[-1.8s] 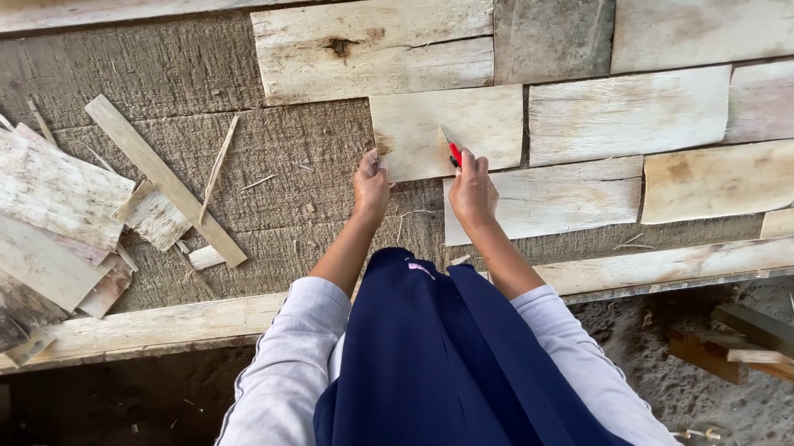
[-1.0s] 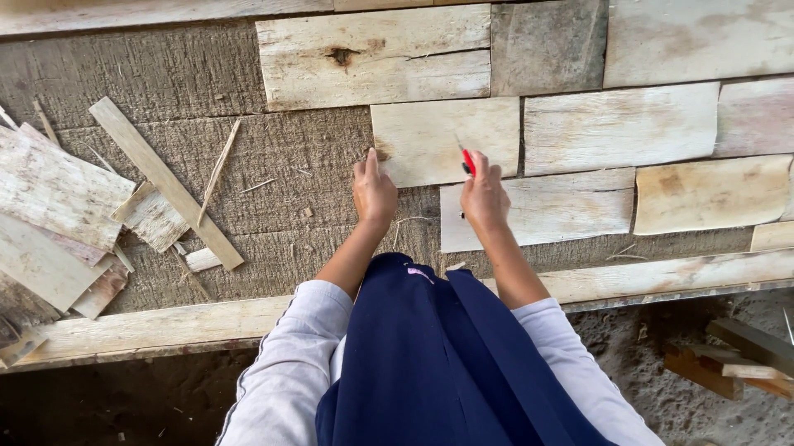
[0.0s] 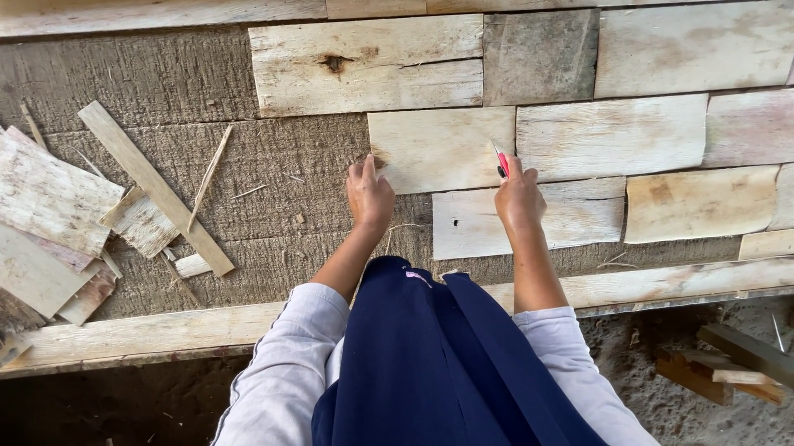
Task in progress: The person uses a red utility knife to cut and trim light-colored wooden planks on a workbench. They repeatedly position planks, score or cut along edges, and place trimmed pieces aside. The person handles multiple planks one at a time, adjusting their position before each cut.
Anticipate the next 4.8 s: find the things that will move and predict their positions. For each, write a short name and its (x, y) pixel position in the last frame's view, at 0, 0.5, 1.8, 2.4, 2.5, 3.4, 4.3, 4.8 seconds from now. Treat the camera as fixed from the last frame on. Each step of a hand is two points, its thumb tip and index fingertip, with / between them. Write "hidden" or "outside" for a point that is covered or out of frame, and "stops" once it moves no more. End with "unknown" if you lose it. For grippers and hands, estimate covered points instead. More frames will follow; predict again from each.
red utility knife: (502, 162) (502, 163) (361, 175) (126, 192) (120, 186) (104, 196) (306, 214) (360, 247)
speckled wooden plank: (47, 193) (47, 193) (47, 193) outside outside outside (214, 221) (321, 249)
left hand: (380, 185)/(371, 163) (388, 186)/(370, 160) (336, 186)/(320, 164) (124, 236)/(95, 225) (116, 240)/(85, 229) (16, 230)/(9, 225) (292, 233)/(287, 225) (369, 263)/(365, 257)
right hand: (505, 182)/(508, 160) (505, 182)/(507, 160) (367, 193)/(369, 179) (127, 205)/(125, 175) (123, 204)/(124, 172) (69, 194)/(88, 181) (311, 224)/(305, 205) (372, 256)/(366, 237)

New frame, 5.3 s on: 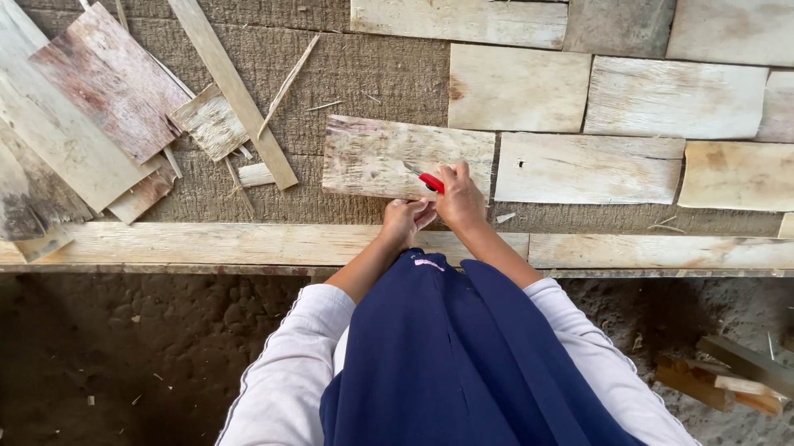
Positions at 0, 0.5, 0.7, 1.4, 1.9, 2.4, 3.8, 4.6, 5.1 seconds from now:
red utility knife: (431, 182) (433, 176) (427, 181) (429, 183) (430, 183) (431, 184) (432, 184) (447, 179) (454, 192)
left hand: (429, 200)/(423, 195) (374, 173)/(374, 166) (351, 173)/(329, 150) (351, 170)/(334, 154) (345, 160)/(333, 151) (346, 161)/(336, 152) (349, 168)/(332, 149) (416, 201)/(406, 154) (418, 204)/(410, 156)
right hand: (441, 195)/(440, 172) (441, 189)/(440, 173) (437, 192)/(437, 167) (439, 197)/(437, 171) (439, 194)/(438, 169) (437, 197)/(439, 172) (439, 197)/(440, 172) (451, 192)/(455, 170) (447, 202)/(459, 181)

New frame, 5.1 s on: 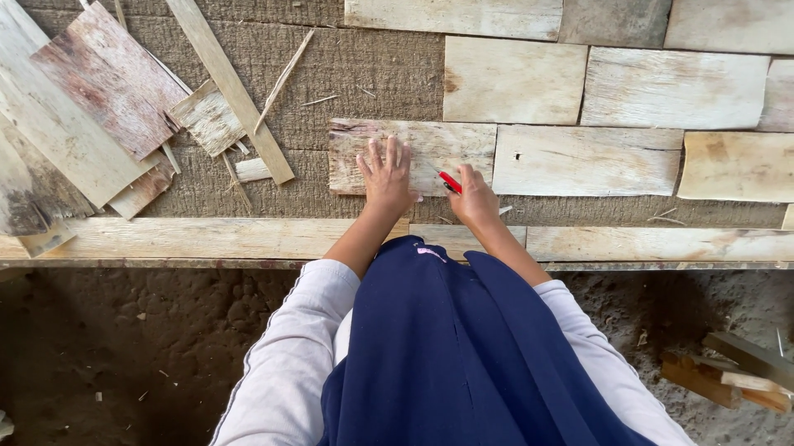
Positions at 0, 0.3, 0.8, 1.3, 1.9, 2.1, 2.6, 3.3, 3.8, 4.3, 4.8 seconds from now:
red utility knife: (450, 182) (473, 181) (512, 184) (441, 190) (366, 194) (366, 197) (305, 142) (311, 113) (409, 138) (452, 163) (454, 165)
long narrow wooden strip: (230, 87) (230, 87) (230, 87) (230, 87) (230, 87) (230, 87) (221, 81) (257, 97) (348, 142) (401, 183) (404, 183)
left hand: (415, 194)/(406, 147) (413, 187)/(405, 148) (412, 186)/(433, 161) (368, 174)/(370, 166) (343, 167)/(350, 164) (340, 156)/(346, 158) (296, 164)/(265, 157) (313, 156)/(303, 143) (355, 182)/(354, 173) (411, 194)/(395, 166) (405, 193)/(392, 167)
right hand: (443, 192)/(456, 171) (461, 195)/(470, 190) (499, 197)/(509, 198) (435, 201)/(444, 195) (368, 205)/(370, 191) (372, 205)/(371, 192) (300, 161)/(303, 152) (292, 130)/(302, 120) (407, 160)/(411, 149) (456, 180)/(451, 174) (458, 185)/(452, 175)

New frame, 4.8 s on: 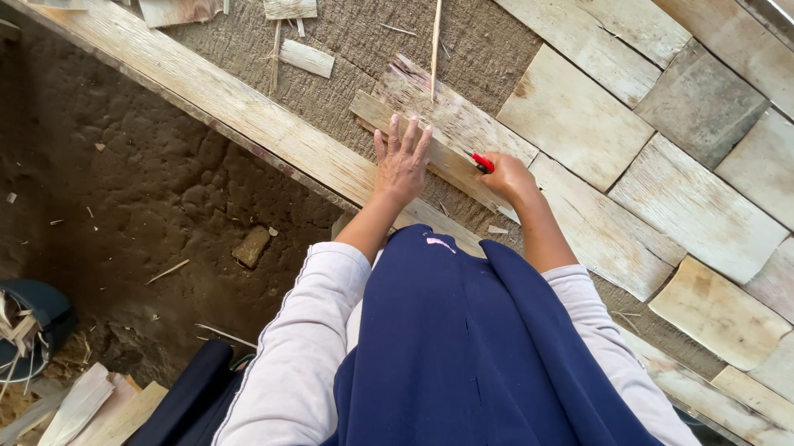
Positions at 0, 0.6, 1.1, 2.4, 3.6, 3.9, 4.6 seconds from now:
red utility knife: (483, 164) (501, 150) (537, 143) (512, 106) (441, 76) (439, 64) (446, 80)
speckled wooden plank: (447, 131) (447, 131) (447, 129) (410, 10) (367, 70) (363, 47) (393, 69)
long narrow wooden strip: (432, 151) (461, 112) (518, 86) (509, 34) (396, 55) (386, 31) (415, 57)
long thin wood splinter: (435, 43) (435, 43) (435, 43) (435, 43) (435, 43) (391, 37) (303, 23)
left hand: (426, 162)/(429, 130) (414, 146)/(424, 129) (448, 135)/(467, 107) (404, 42)/(394, 25) (358, 86)/(354, 68) (348, 73)/(344, 52) (378, 90)/(360, 82)
right hand: (475, 184)/(475, 173) (475, 169)/(493, 164) (497, 155)/(518, 149) (475, 105)/(497, 105) (451, 84)/(446, 74) (407, 70)/(418, 71) (428, 89)/(443, 83)

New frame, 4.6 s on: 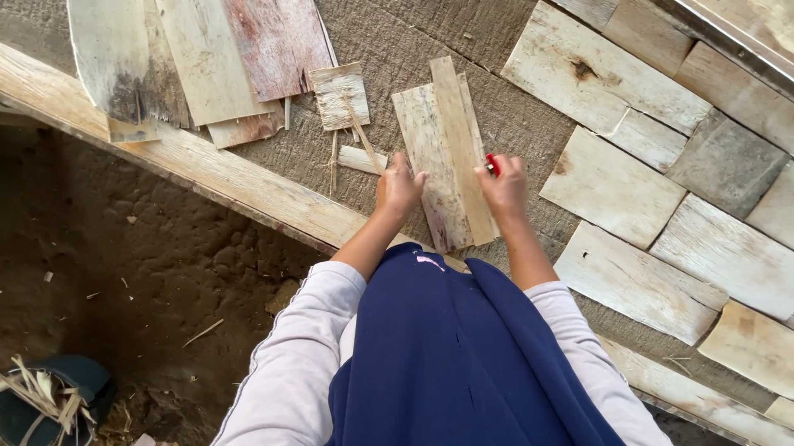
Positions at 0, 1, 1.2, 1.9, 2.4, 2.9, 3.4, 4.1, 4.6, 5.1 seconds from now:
red utility knife: (491, 165) (472, 182) (472, 184) (476, 198) (477, 200) (475, 211) stops
left hand: (426, 177)/(408, 170) (461, 158)/(454, 120) (461, 159)/(454, 120) (465, 165)/(457, 119) stops
right hand: (474, 174)/(487, 168) (467, 193)/(482, 170) (468, 194)/(482, 171) (470, 208)/(486, 181) (471, 209)/(487, 182) (468, 218)/(489, 191) stops

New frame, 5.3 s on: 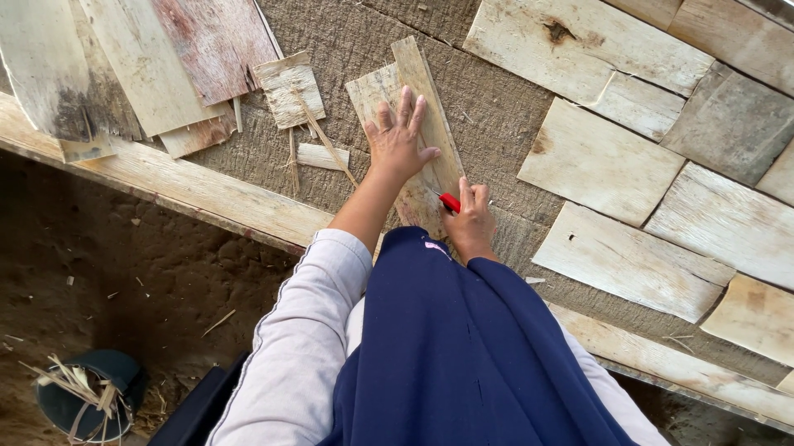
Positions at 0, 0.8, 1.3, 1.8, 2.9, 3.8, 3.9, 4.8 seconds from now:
red utility knife: (449, 202) (490, 198) (459, 206) (458, 206) (455, 205) (463, 223) (463, 223) (476, 209)
right hand: (444, 209)/(462, 178) (471, 202)/(478, 195) (448, 212)/(466, 191) (446, 211)/(463, 192) (448, 214)/(464, 191) (451, 225)/(468, 204) (450, 223)/(471, 209) (467, 214)/(481, 199)

